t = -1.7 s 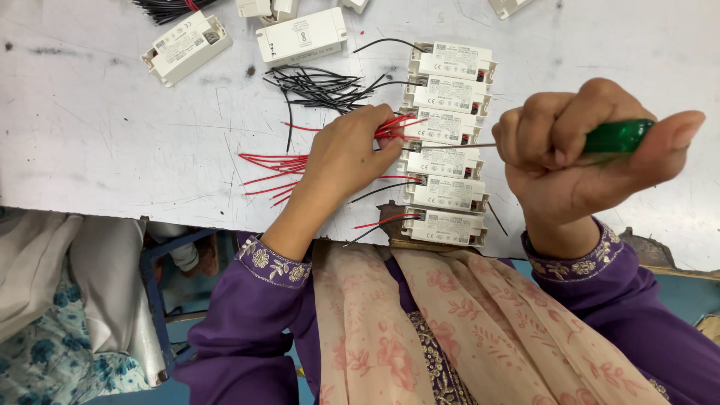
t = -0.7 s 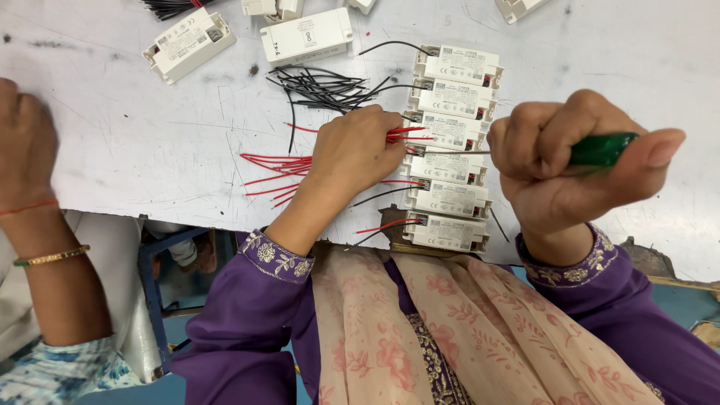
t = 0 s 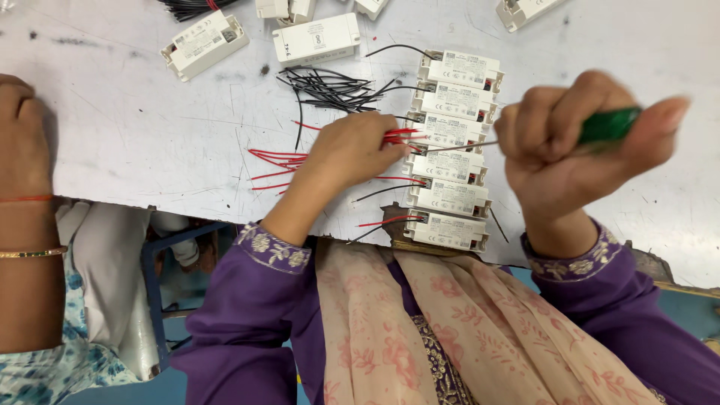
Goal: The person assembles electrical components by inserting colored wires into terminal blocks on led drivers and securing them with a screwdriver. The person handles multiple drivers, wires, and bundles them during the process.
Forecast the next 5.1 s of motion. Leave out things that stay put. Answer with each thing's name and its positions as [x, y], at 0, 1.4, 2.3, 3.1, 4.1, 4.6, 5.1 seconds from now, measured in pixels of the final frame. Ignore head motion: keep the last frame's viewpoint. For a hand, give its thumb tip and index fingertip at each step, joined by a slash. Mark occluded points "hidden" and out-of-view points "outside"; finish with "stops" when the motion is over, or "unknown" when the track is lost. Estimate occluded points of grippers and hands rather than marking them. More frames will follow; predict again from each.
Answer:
green-handled screwdriver: [554, 134] [571, 110] [555, 118] [595, 84] [596, 97] [578, 105] [647, 58]
small bunch of red wires: [396, 136] [389, 109] [403, 107] [407, 72] [411, 84] [420, 87] [393, 21]
single red wire: [409, 146] [392, 155] stops
left hand: [404, 147]/[386, 141] [391, 121]/[386, 113] [401, 119]/[392, 110] [412, 82]/[403, 75] [415, 93]/[407, 85] [422, 97]/[414, 85] [396, 30]/[391, 32]
right hand: [695, 132]/[572, 150] outside/[580, 128] [696, 115]/[566, 132] outside/[611, 105] outside/[613, 117] outside/[588, 123] outside/[672, 64]

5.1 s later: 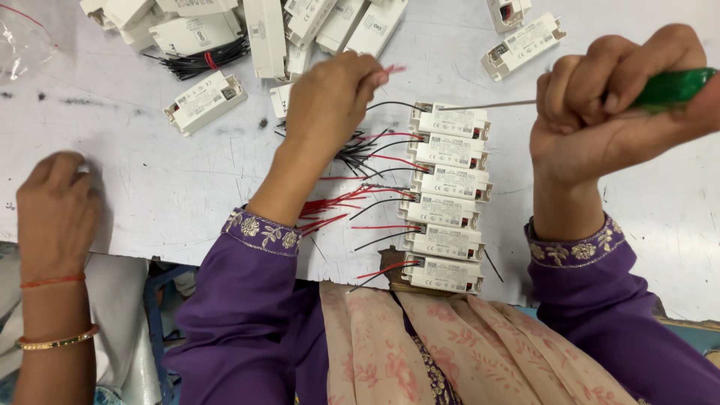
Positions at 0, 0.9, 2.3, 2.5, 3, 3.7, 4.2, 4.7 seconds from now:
green-handled screwdriver: [602, 96] [587, 102] [577, 110] [574, 99] [645, 120] [636, 165] [636, 165] [578, 170]
small bunch of red wires: [385, 73] [418, 85] [428, 90] [430, 92] [327, 115] [282, 202] stops
single red wire: hidden [431, 102] [433, 110] [435, 109] [361, 113] stops
left hand: [388, 80]/[384, 82] [413, 106]/[409, 102] [422, 98]/[410, 97] [424, 98]/[412, 99] [341, 100]/[329, 100] [294, 146]/[294, 136] [269, 115]/[263, 107] [276, 113]/[250, 80]
right hand: outside/[622, 100] outside/[597, 120] [706, 107]/[579, 123] [705, 89]/[580, 111] outside/[719, 124] outside/[692, 160] outside/[708, 164] [516, 182]/[528, 184]

